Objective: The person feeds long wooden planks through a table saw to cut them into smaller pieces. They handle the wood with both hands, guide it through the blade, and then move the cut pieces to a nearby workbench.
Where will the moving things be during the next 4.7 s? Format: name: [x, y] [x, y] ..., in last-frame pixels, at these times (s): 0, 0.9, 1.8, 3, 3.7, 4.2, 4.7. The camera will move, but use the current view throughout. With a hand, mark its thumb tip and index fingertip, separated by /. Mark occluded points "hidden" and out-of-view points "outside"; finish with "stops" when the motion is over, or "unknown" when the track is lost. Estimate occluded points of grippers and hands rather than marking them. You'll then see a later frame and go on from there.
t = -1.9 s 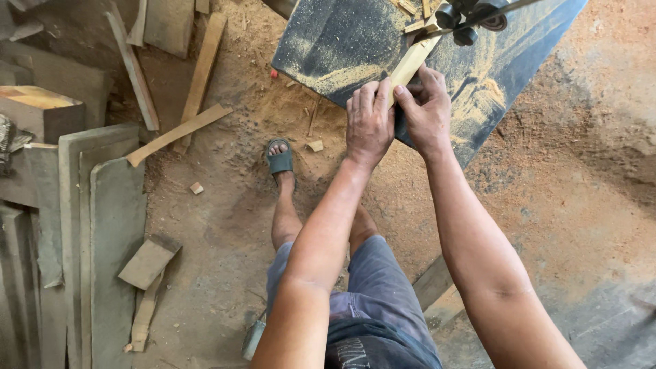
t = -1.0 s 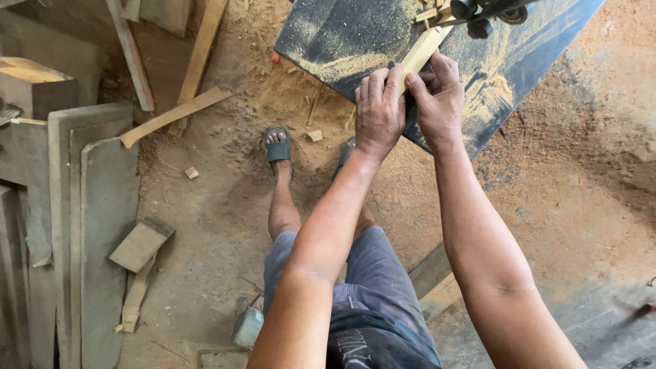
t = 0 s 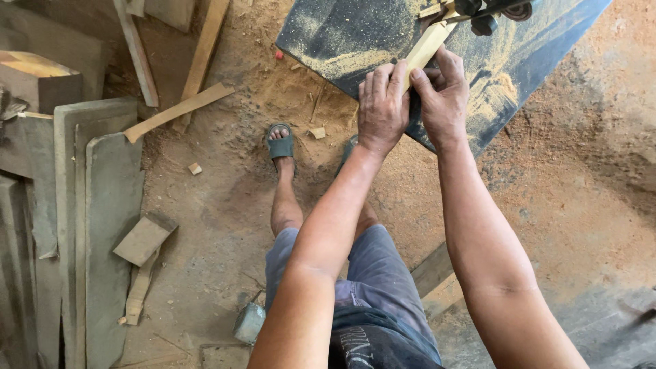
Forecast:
pale notched wooden plank: [426, 47] [452, 59] [497, 91] [501, 77] [503, 74] stops
left hand: [410, 83]/[400, 55] [397, 115]/[393, 93] [364, 12]/outside outside outside outside [377, 3]/outside
right hand: [414, 72]/[434, 40] [469, 97]/[492, 80] [500, 112]/[504, 101] [497, 98]/[506, 85] [503, 92]/[509, 83] [504, 92]/[512, 80] [510, 94]/[516, 84]

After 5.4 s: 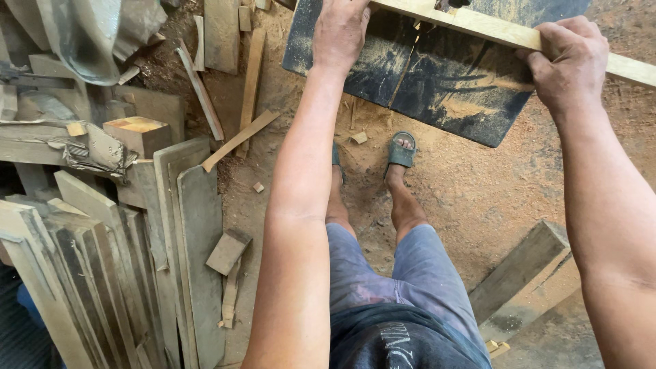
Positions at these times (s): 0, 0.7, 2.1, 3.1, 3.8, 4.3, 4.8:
pale notched wooden plank: [518, 36] [511, 33] [504, 37] [392, 263] outside outside outside
right hand: [533, 57]/[535, 45] [526, 57]/[529, 44] [511, 56]/[516, 42] [408, 267]/[422, 277] outside outside outside

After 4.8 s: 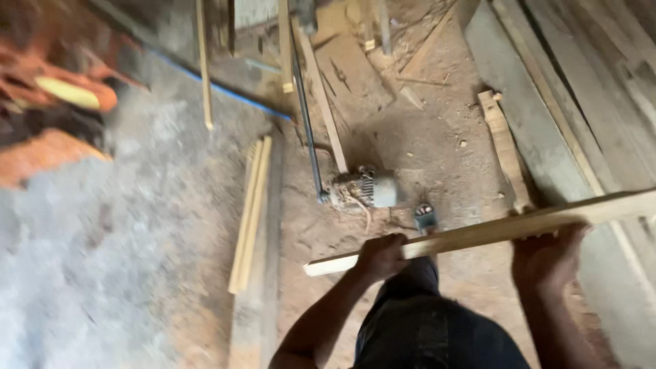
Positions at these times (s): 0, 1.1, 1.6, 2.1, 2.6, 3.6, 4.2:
pale notched wooden plank: [502, 230] outside outside outside outside outside outside
long yellowish wooden rail: [384, 23] [384, 23] [390, 3] outside outside outside outside
left hand: [406, 260]/[405, 244] outside [390, 2]/[383, 14] outside outside outside outside
right hand: [596, 230]/[562, 207] outside outside outside outside outside outside

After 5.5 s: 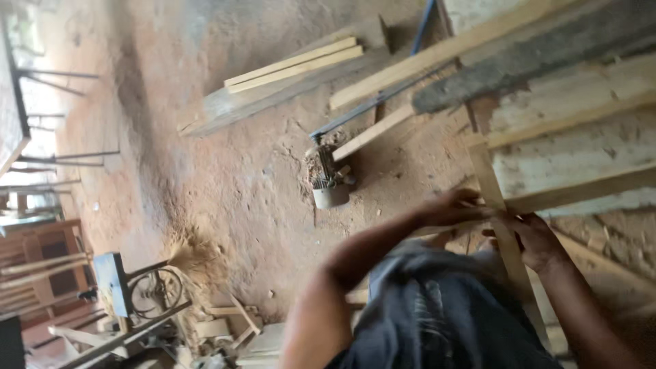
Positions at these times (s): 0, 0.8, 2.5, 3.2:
pale notched wooden plank: [507, 241] [524, 253] [510, 232] [512, 214]
left hand: [481, 217]/[477, 209] [504, 188]/[493, 186] [528, 131]/[526, 124] [540, 155]/[552, 131]
right hand: [504, 216]/[495, 211] [513, 223]/[509, 232] [520, 248]/[515, 264] [517, 244]/[513, 265]

